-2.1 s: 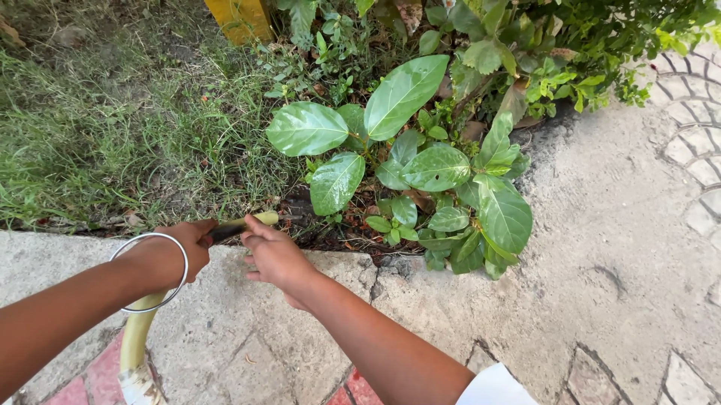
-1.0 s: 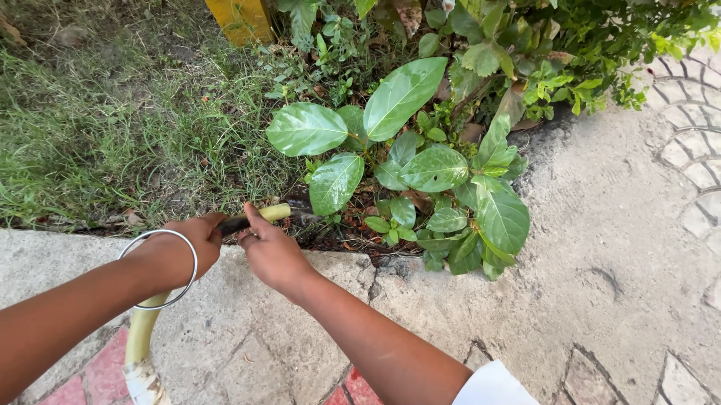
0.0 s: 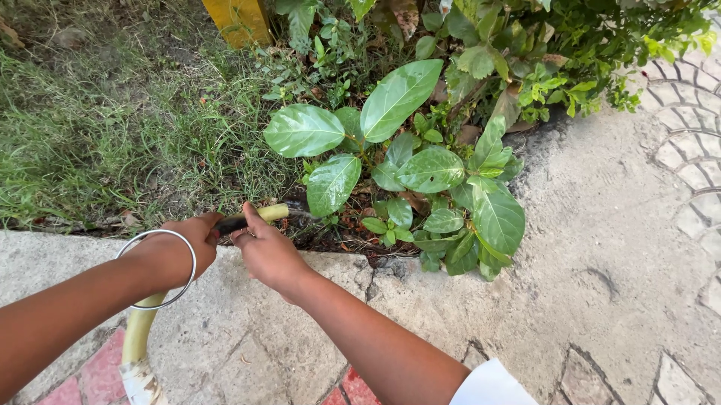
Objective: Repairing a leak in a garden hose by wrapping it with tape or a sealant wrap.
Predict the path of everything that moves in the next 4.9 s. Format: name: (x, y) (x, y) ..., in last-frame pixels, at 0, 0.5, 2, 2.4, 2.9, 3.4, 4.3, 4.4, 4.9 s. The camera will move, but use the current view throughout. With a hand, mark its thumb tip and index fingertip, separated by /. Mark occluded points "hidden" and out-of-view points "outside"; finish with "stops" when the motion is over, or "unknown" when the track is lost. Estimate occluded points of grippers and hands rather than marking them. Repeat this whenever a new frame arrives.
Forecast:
yellow garden hose with taped section: (141, 320) (142, 321) (140, 324) (150, 318) (158, 315) (154, 318) (150, 322) (147, 320) (155, 310)
left hand: (215, 233)/(224, 219) (218, 235)/(225, 218) (215, 238)/(224, 221) (226, 231)/(232, 217) (226, 242)/(230, 236) (230, 240)/(226, 254) (236, 243)/(244, 234) (233, 240)/(242, 237) (236, 227)/(239, 232)
right hand: (235, 234)/(249, 202) (249, 232)/(244, 209) (245, 224)/(248, 208) (260, 218)/(261, 207) (264, 210)/(252, 216) (260, 222)/(249, 228) (266, 222)/(255, 229) (265, 220)/(255, 227) (269, 199)/(259, 206)

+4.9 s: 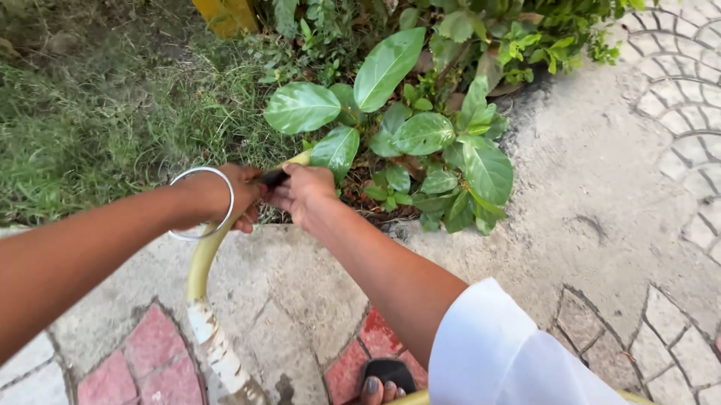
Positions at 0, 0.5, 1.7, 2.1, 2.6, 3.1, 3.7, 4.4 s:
yellow garden hose with taped section: (202, 266) (214, 236) (211, 236) (222, 233) (224, 233) (214, 232) (246, 246) (225, 246)
left hand: (263, 188)/(266, 194) (270, 162)/(274, 166) (264, 178)/(267, 177) (282, 179)/(281, 179) (252, 199)/(270, 169) (252, 183)/(260, 172) (289, 210)/(278, 189) (290, 219)/(274, 193)
right hand: (289, 163)/(280, 170) (301, 130)/(290, 138) (280, 144)/(273, 150) (294, 150)/(288, 154) (281, 160)/(276, 162) (252, 167)/(260, 160) (299, 170)/(286, 178) (272, 172)/(276, 175)

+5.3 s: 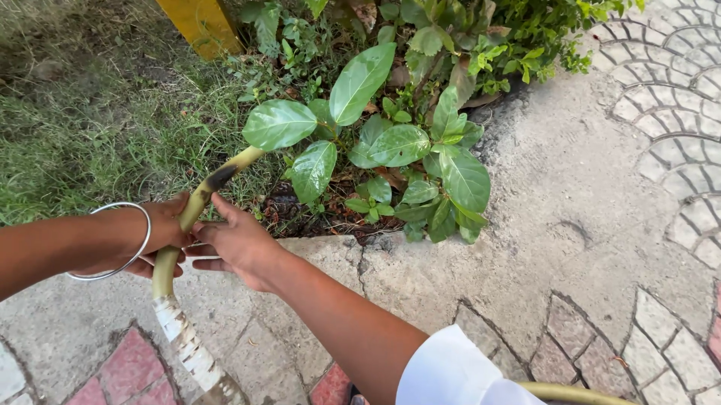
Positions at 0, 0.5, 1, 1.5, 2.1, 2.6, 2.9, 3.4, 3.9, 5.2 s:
yellow garden hose with taped section: (164, 270) (159, 278) (169, 248) (172, 228) (208, 201) (215, 188) (225, 188) (246, 151) (270, 153) (264, 158)
left hand: (192, 239)/(189, 194) (185, 243)/(197, 210) (180, 206)/(190, 177) (187, 186)/(184, 159) (220, 158)/(210, 138) (221, 124)/(216, 110) (222, 112)/(215, 109) (232, 67)/(226, 70) (251, 81)/(242, 79) (230, 80)/(233, 80)
right hand: (195, 228)/(215, 190) (196, 235)/(209, 203) (184, 231)/(184, 208) (173, 263)/(187, 217) (201, 195)/(213, 144) (182, 170)/(202, 124) (187, 155)/(199, 131) (212, 113)/(222, 80) (241, 107)/(248, 70) (229, 119)/(234, 78)

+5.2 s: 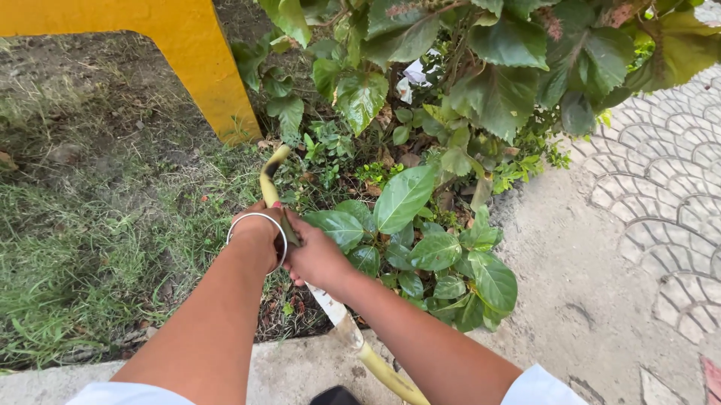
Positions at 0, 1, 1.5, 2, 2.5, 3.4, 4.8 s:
yellow garden hose with taped section: (312, 283) (298, 254) (293, 258) stops
left hand: (278, 205)/(276, 201) (279, 202)/(280, 211) (282, 206)/(279, 219) (279, 204)/(274, 211) (282, 206)/(277, 220) (285, 207)/(280, 222) (283, 204)/(272, 206)

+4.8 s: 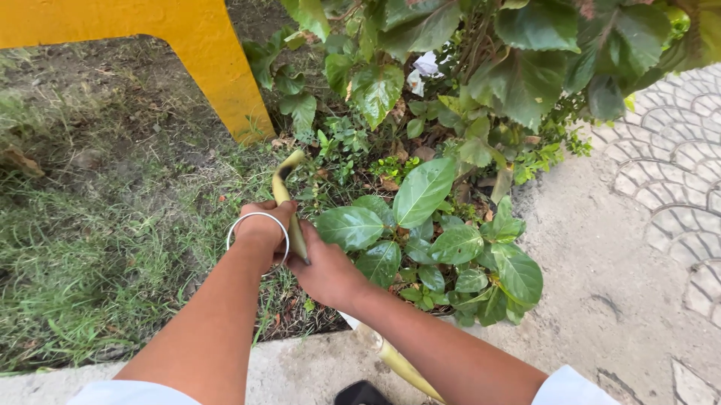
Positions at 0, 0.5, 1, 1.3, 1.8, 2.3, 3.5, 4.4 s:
yellow garden hose with taped section: (306, 261) (302, 272) (293, 281) (290, 280) (320, 207) (411, 206) (465, 172) (460, 173)
left hand: (293, 205)/(283, 207) (289, 220)/(283, 230) (275, 238)/(275, 253) (267, 238)/(271, 254) (299, 181)/(280, 164) (306, 185)/(314, 177) (353, 165)/(341, 130) (348, 161)/(334, 129)
right hand: (289, 261)/(299, 219) (302, 306)/(311, 273) (295, 294)/(290, 277) (288, 294)/(290, 279) (316, 217)/(310, 208) (354, 161)/(362, 142) (376, 103)/(390, 111) (380, 100)/(395, 104)

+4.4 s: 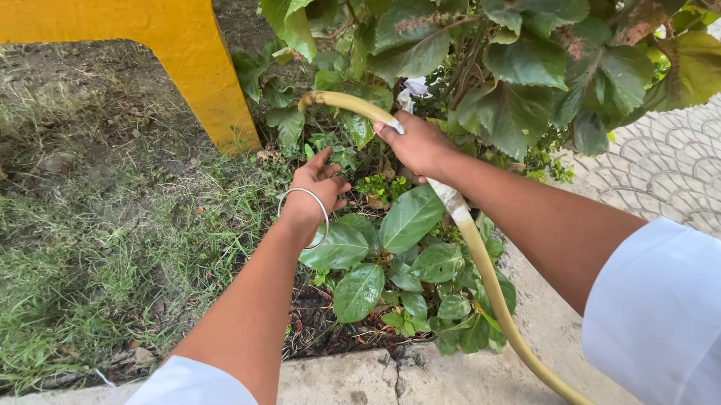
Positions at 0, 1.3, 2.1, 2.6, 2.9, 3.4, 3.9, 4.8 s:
yellow garden hose with taped section: (453, 202) (377, 236) (376, 239) (391, 239) (393, 249) (286, 310) (231, 344) (221, 348)
left hand: (340, 183)/(326, 150) (319, 187)/(306, 167) (323, 188)/(321, 176) (323, 193)/(307, 173) (320, 194)/(305, 175) (284, 229)/(287, 250) (248, 256)/(254, 263) (269, 273)/(266, 284)
right hand: (375, 126)/(390, 130) (339, 203)/(336, 190) (333, 208)/(336, 199) (344, 194)/(346, 190) (342, 202)/(346, 197) (278, 337)/(290, 348) outside (271, 262)/(261, 276)

